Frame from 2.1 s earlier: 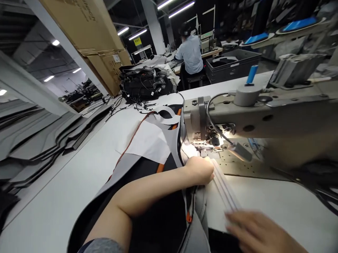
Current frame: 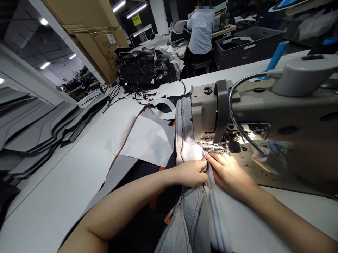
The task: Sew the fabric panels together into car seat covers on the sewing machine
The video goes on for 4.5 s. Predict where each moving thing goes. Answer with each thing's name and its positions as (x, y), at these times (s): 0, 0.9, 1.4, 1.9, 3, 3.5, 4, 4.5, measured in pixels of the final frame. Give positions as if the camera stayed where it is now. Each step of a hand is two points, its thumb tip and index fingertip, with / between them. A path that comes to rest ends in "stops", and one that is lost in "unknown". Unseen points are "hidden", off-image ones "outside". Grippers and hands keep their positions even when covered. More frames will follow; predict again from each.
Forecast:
black and gray seat cover with orange stripe: (156, 186) (156, 170) (151, 171) (151, 168) (152, 162) (152, 160) (154, 158) (155, 149)
white strip with blue stripes: (218, 204) (225, 200) (227, 207) (225, 201) (220, 209) (222, 204) (224, 212) (227, 211)
left hand: (204, 177)/(206, 176) (202, 159)/(203, 162) (207, 165)/(204, 165) (206, 160)/(201, 165) (211, 174)/(204, 167) (208, 166)/(205, 163) (210, 214)/(206, 167) (173, 158)/(183, 159)
right hand: (214, 167)/(205, 155) (215, 168)/(218, 174) (215, 165)/(210, 160) (215, 163)/(207, 156) (221, 164)/(212, 160) (214, 164)/(208, 156) (214, 172)/(220, 179) (217, 174)/(221, 178)

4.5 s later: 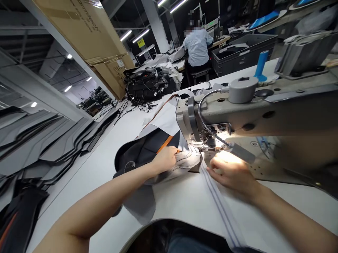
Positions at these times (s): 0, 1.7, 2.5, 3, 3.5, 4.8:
black and gray seat cover with orange stripe: (156, 151) (155, 153) (156, 158) (155, 158) (155, 153) (156, 153)
white strip with blue stripes: (217, 200) (216, 192) (222, 209) (223, 201) (217, 197) (213, 198)
left hand: (171, 158)/(180, 159) (200, 171)/(202, 162) (206, 199)/(209, 184) (197, 197)/(202, 172) (197, 180)/(199, 161) (191, 153)/(193, 150)
right hand: (207, 169)/(212, 173) (211, 162)/(203, 156) (207, 166)/(205, 167) (211, 164)/(207, 161) (207, 162)/(203, 157) (206, 166)/(200, 161)

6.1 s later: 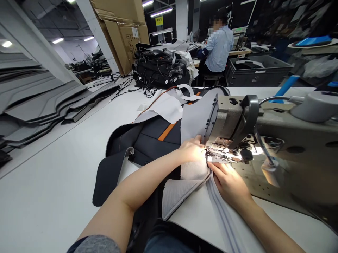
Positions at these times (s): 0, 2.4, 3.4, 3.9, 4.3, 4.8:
white strip with blue stripes: (221, 209) (222, 209) (219, 205) (220, 204) (221, 204) (230, 216)
left hand: (206, 151)/(204, 148) (204, 154)/(201, 154) (204, 153)/(203, 157) unknown
right hand: (214, 173)/(207, 163) (234, 156)/(223, 165) (210, 168)/(208, 160) (217, 166)/(212, 163) (214, 167)/(211, 162) (217, 172)/(221, 183)

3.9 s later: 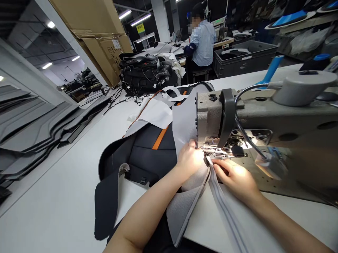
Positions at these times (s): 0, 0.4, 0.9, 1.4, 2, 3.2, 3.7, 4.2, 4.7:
black and gray seat cover with orange stripe: (156, 152) (156, 152) (155, 156) (154, 153) (157, 152) (158, 151) (159, 148) (158, 146) (159, 143)
white strip with blue stripes: (224, 209) (225, 208) (237, 219) (232, 213) (236, 222) (232, 213) (231, 210) (228, 220) (229, 209)
right hand: (216, 166)/(211, 163) (213, 168)/(210, 162) (216, 172)/(223, 183) (214, 171)/(205, 166) (208, 179)/(205, 168) (214, 173)/(206, 165) (215, 171)/(206, 164) (215, 185)/(207, 184) (214, 174)/(204, 166)

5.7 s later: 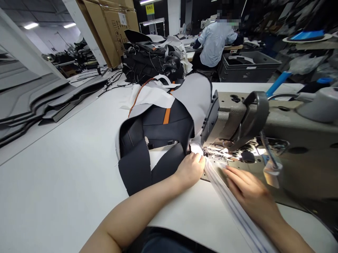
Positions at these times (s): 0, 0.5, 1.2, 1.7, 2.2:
black and gray seat cover with orange stripe: (163, 129) (161, 131) (160, 133) (147, 138) (146, 140)
white strip with blue stripes: (232, 204) (237, 208) (237, 208) (225, 209) (220, 201)
black-handled scissors: hidden hidden (247, 196) (224, 186) (207, 189)
left hand: (199, 165)/(201, 164) (199, 168)/(200, 167) (192, 171)/(196, 172) (193, 179)/(195, 179) (194, 171)/(195, 169)

